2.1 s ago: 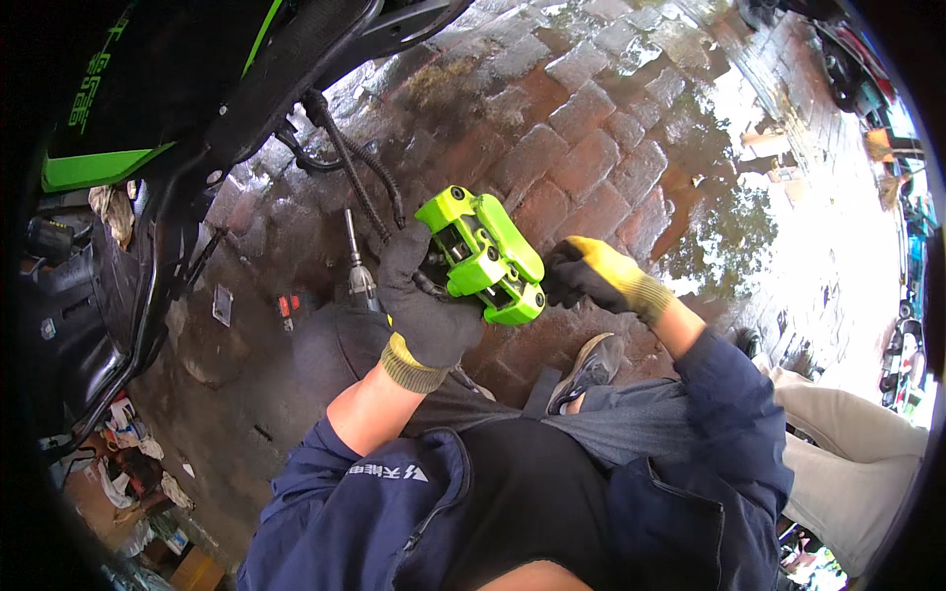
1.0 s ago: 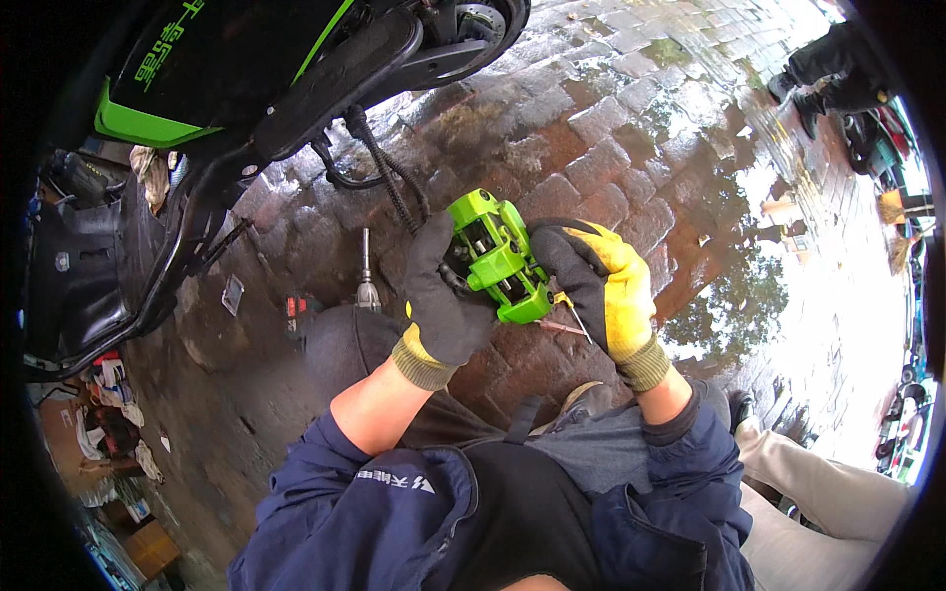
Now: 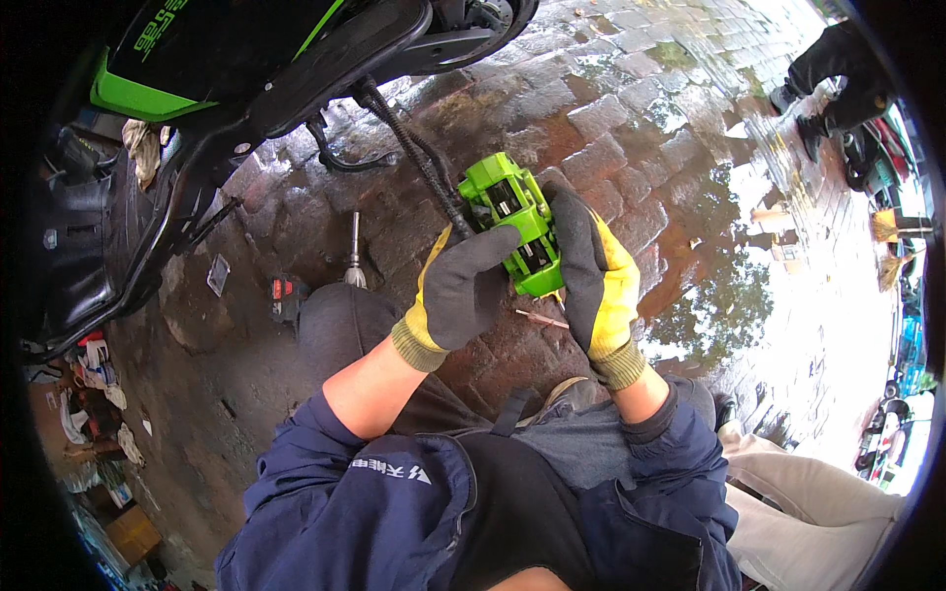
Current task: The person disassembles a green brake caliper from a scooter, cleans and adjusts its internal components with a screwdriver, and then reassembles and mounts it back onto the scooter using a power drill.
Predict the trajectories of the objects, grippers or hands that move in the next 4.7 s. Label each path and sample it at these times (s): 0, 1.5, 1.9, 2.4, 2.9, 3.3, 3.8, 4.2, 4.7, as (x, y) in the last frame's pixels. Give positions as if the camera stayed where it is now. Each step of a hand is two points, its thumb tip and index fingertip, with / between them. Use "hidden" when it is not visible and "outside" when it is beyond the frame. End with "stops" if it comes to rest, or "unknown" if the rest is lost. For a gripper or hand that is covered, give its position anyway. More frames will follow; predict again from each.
green brake caliper: (513, 225) (507, 226) (502, 235) (497, 247) (464, 261) (446, 271) (461, 269) (483, 265) (484, 264)
small metal caliper pin: hidden hidden hidden hidden hidden hidden hidden (555, 219) (510, 239)
left hand: (507, 230)/(529, 193) (497, 242)/(522, 213) (468, 211)/(506, 195) (477, 217)/(510, 211) (407, 232)/(458, 211) (369, 233)/(442, 210) (404, 240)/(468, 220) (453, 243)/(495, 229) (461, 241)/(497, 236)
right hand: (559, 226)/(562, 194) (512, 290)/(551, 206) (509, 298)/(538, 223) (510, 316)/(537, 241) (567, 238)/(557, 238) (486, 352)/(502, 343) (498, 332)/(508, 325) (592, 212)/(567, 191) (533, 226)/(515, 210)

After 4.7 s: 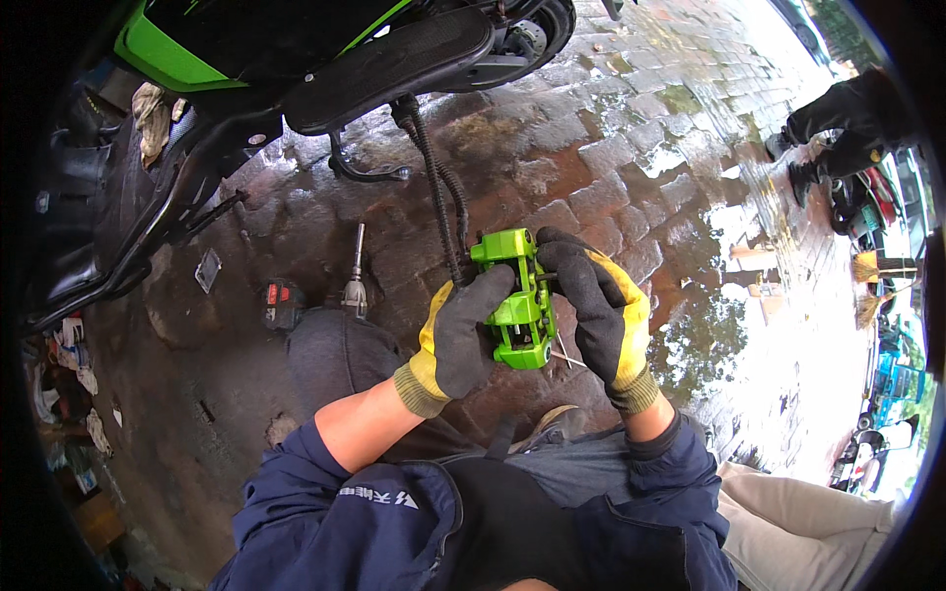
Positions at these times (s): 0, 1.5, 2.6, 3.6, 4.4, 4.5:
yellow T-handle hex key: (557, 328) (557, 328) (557, 328) (544, 321) (628, 288) (614, 289)
left hand: (498, 273)/(528, 271) (509, 281)/(520, 269) (504, 280)/(526, 274) (449, 256)/(507, 244) (472, 257)/(533, 253) (472, 256)/(531, 255)
right hand: (571, 267)/(552, 248) (552, 286)/(551, 258) (544, 274)/(543, 279) (555, 323)/(562, 309) (621, 304)/(621, 262) (605, 311)/(604, 265)

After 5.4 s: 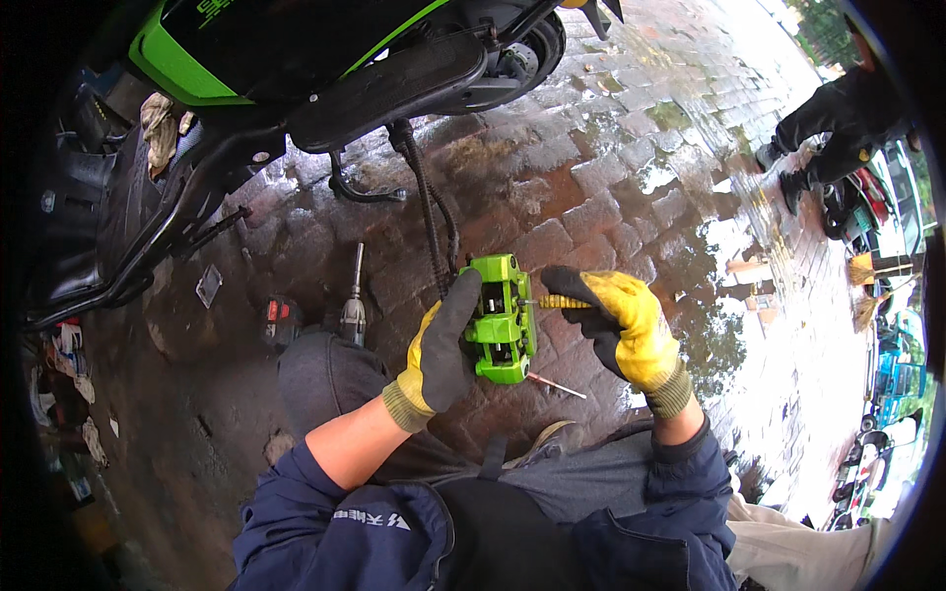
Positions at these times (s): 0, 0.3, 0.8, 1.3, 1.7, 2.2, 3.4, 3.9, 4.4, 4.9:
yellow T-handle hex key: (563, 303) (554, 308) (561, 295) (573, 288) (568, 283) (563, 290) (563, 304) (566, 290) (575, 306) (564, 303)
left hand: (466, 277)/(515, 281) (470, 281)/(510, 286) (483, 279)/(515, 285) (486, 276)/(514, 280) (492, 274)/(514, 276) (492, 276)/(518, 281) (483, 279)/(515, 284) (491, 285)/(512, 288) stops
right hand: (597, 322)/(563, 276) (588, 328)/(553, 285) (580, 278)/(548, 279) (562, 282)/(548, 259) (566, 294)/(551, 287) (580, 270)/(557, 279) (579, 324)/(554, 311) (595, 247)/(554, 238) (612, 401)/(565, 392) (573, 267)/(547, 259)

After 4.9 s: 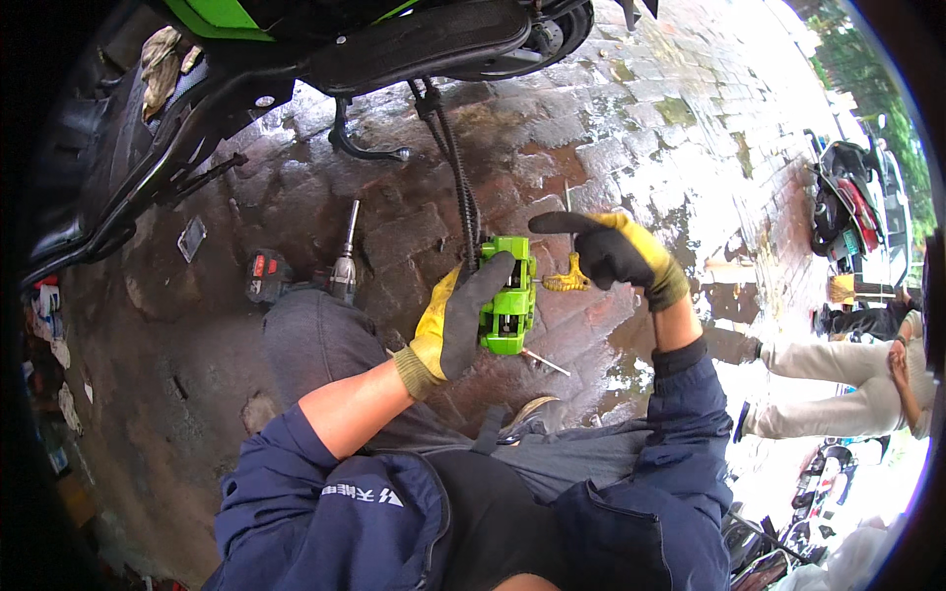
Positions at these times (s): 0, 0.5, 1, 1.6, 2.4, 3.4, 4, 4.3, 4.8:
green brake caliper: (507, 295) (504, 295) (513, 287) (508, 287) (511, 286) (519, 279) stops
yellow T-handle hex key: (569, 278) (566, 291) (578, 289) (563, 312) (580, 316) (583, 298) (589, 301) (591, 308) (577, 298)
left hand: (500, 260)/(518, 267) (497, 259)/(519, 264) (506, 254)/(523, 255) (490, 248)/(519, 252) (494, 249)/(521, 257) (501, 241)/(526, 248) stops
right hand: (583, 244)/(554, 232) (570, 289)/(548, 277) (582, 284)/(560, 262) (581, 326)/(564, 303) (578, 296)/(555, 280) (579, 313)/(571, 277) (600, 283)/(566, 288) (590, 318)/(561, 285) (597, 262)/(571, 263)

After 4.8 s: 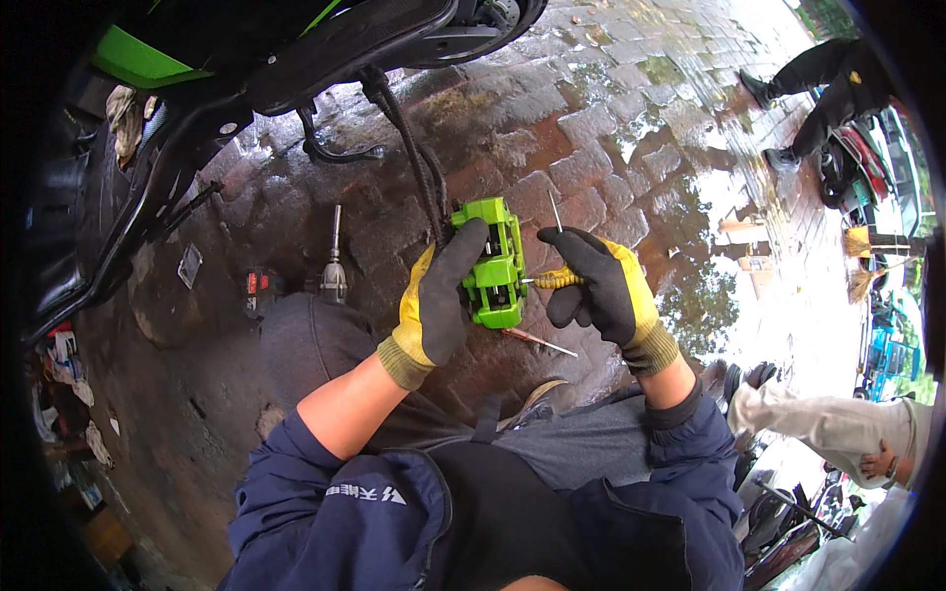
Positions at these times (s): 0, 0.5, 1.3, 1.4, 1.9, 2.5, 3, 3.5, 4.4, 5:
yellow T-handle hex key: (560, 278) (569, 275) (567, 280) (560, 272) (557, 275) (558, 275) (561, 288) (569, 279) (635, 251) (552, 255)
left hand: (472, 229)/(500, 231) (475, 226)/(506, 230) (486, 227)/(508, 232) (484, 224)/(509, 231) (481, 228)/(504, 234) (478, 230)/(505, 234) (474, 232)/(508, 238) (477, 233)/(505, 230) (479, 247)/(496, 231) (464, 246)/(492, 236)
right hand: (577, 236)/(551, 240) (596, 316)/(563, 300) (623, 360)/(578, 343) (619, 283)/(565, 268) (619, 337)/(572, 315) (616, 335)/(569, 314) (568, 299)/(543, 254) (568, 295)/(552, 274) (627, 239)/(596, 245) (550, 275)/(542, 234)

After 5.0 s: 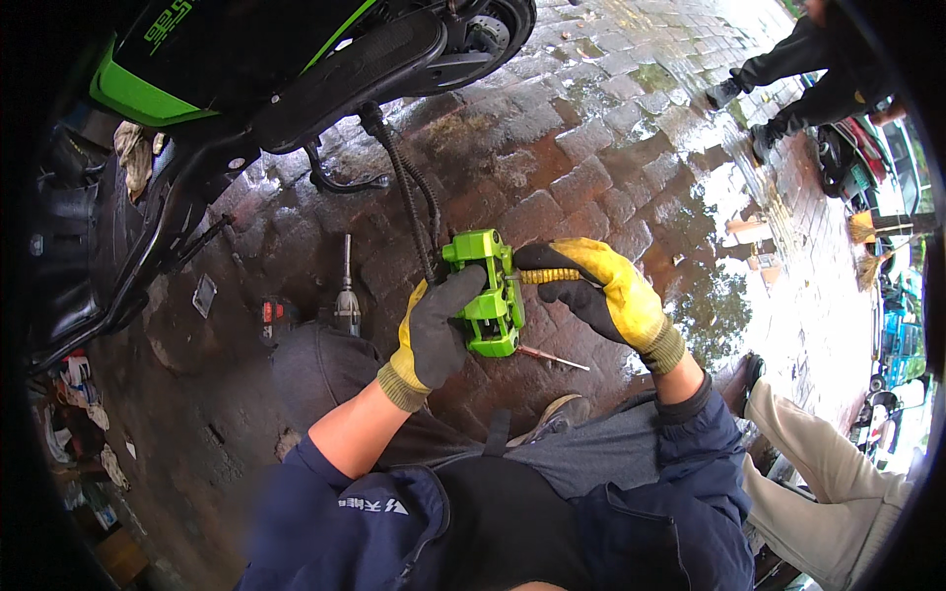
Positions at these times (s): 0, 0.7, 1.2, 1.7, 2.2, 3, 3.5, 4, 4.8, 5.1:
left hand: (468, 272)/(494, 260) (470, 277)/(492, 265) (479, 275)/(492, 263) (499, 268)/(500, 251) (490, 271)/(498, 255) (490, 278)/(493, 257) (490, 275)/(497, 257) (485, 276)/(498, 263) (439, 251)/(498, 259) (452, 256)/(499, 264)
right hand: (551, 294)/(541, 256) (562, 282)/(536, 246) (547, 268)/(530, 269) (584, 252)/(567, 238) (542, 226)/(531, 251) (562, 261)/(535, 283) (571, 292)/(558, 245) (557, 230)/(556, 250) (543, 290)/(529, 231) (545, 283)/(542, 266)

